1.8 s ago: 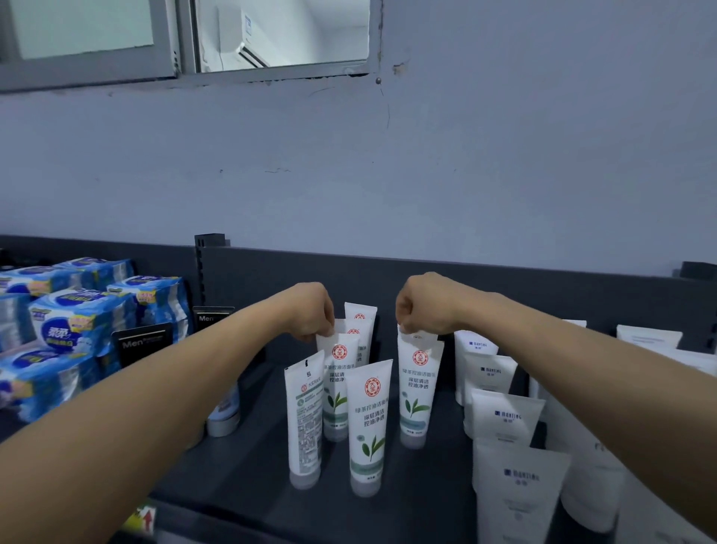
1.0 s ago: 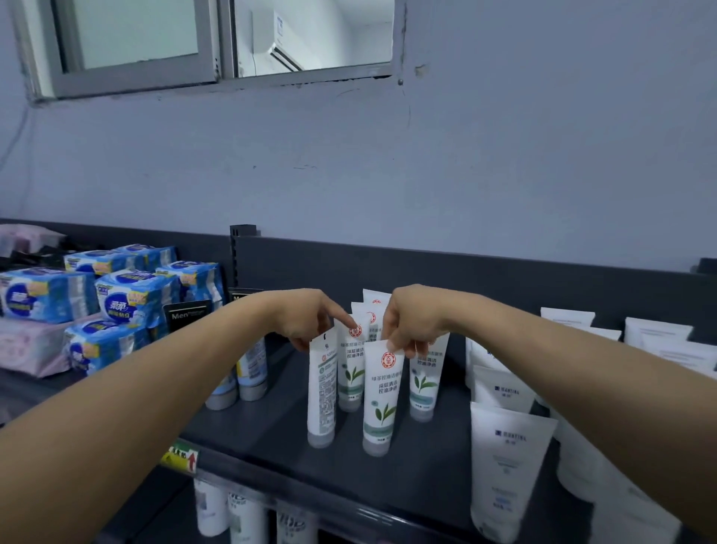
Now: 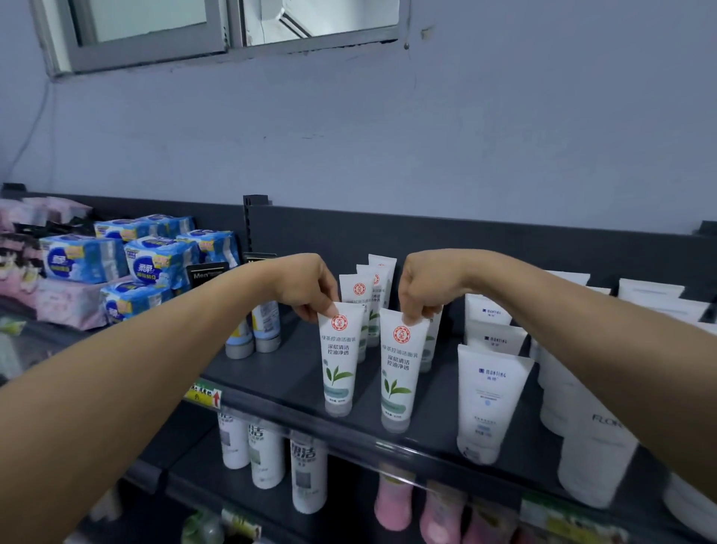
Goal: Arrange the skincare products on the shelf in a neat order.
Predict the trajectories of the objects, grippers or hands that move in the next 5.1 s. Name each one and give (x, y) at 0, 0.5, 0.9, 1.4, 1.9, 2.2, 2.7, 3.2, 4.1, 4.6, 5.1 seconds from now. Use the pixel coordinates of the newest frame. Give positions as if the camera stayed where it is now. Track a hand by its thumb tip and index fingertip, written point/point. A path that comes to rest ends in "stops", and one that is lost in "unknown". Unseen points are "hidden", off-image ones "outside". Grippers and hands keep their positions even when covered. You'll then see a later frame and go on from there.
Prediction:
white green-tea cleanser tube: (430, 342) (430, 342) (430, 342) (421, 307) (424, 314) (426, 316) (429, 319) (428, 347) stops
white green-tea cleanser tube: (373, 292) (373, 292) (373, 292) (373, 292) (373, 292) (373, 292) (373, 292) (371, 277) (365, 275) stops
white green-tea cleanser tube: hidden hidden hidden (401, 280) (401, 280) (401, 280) (401, 280) (420, 290) (419, 297) stops
white green-tea cleanser tube: hidden hidden hidden (408, 262) (408, 262) (408, 262) (408, 262) (408, 262) (412, 264) (423, 270) (417, 272)
left hand: (335, 314)/(337, 315) (331, 321)/(334, 321) (331, 316)/(331, 316) (347, 285)/(351, 276) (349, 285)/(357, 287) (346, 287)/(352, 290) (346, 287)/(350, 290) (356, 272)/(358, 258) (364, 246)/(363, 250) (368, 260)/(370, 260) (366, 256)/(371, 258)
right hand: (408, 320)/(415, 321) (402, 331)/(404, 328) (374, 283)/(392, 297) (420, 295)/(424, 284) (422, 299)/(431, 296) (422, 303)/(423, 293) (407, 302)/(415, 303) (425, 276)/(428, 265) (426, 253)/(430, 256) (437, 269)/(437, 269) (432, 268)/(434, 268)

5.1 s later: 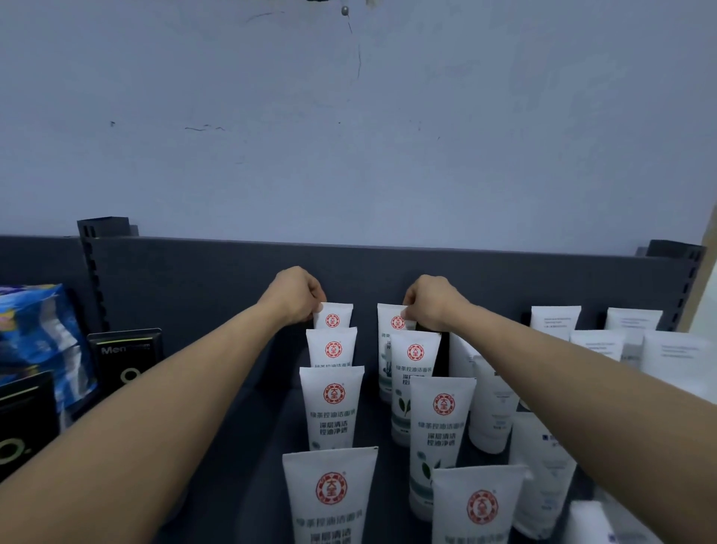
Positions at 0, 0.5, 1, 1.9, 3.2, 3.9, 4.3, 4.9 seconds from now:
Nivea Men tube: (102, 536) (102, 536) (84, 492) (159, 501) outside stops
Nivea Men tube: (167, 461) (167, 461) (173, 439) (235, 404) (217, 418) stops
black and green tube with red stripe: (17, 437) (17, 437) (17, 437) (17, 437) (17, 437) outside outside outside
black and green tube with purple stripe: (127, 366) (127, 366) (127, 366) (127, 366) (127, 366) (103, 407) (48, 423) (17, 435)
left hand: (313, 305)/(322, 309) (273, 280)/(276, 276) (17, 407)/(86, 386) (132, 449)/(130, 444) (93, 437)/(115, 425) outside outside outside
right hand: (408, 315)/(407, 314) (340, 269)/(341, 269) (136, 389)/(140, 387) (216, 361)/(199, 350) (172, 349)/(191, 349) (126, 350)/(128, 354) (77, 360)/(73, 361) (55, 368)/(59, 377)

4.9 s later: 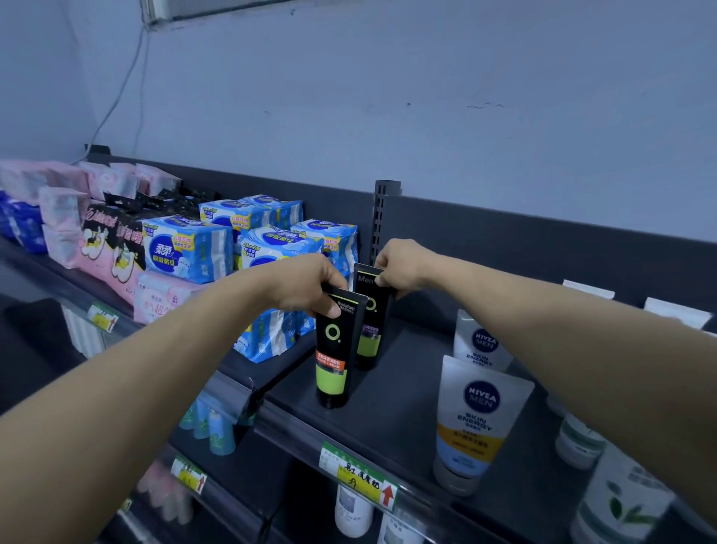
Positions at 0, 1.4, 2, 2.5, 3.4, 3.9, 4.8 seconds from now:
white green-tea cleanser tube: (625, 505) (625, 505) (625, 505) (627, 483) (608, 476) stops
white green-tea cleanser tube: (581, 437) (581, 437) (581, 437) (662, 384) (645, 380) (656, 434) (656, 434)
Nivea Men tube: (475, 424) (448, 424) (460, 436) outside outside outside hidden
Nivea Men tube: (482, 349) (465, 350) (491, 363) stops
left hand: (333, 312)/(335, 317) (431, 363)/(435, 357) (429, 365)/(432, 356) (672, 444)/(638, 387) (654, 441)/(636, 411) outside outside
right hand: (381, 281)/(383, 287) (451, 322)/(452, 314) (490, 297)/(489, 300) (615, 346)/(610, 331) (623, 353)/(620, 346) outside outside

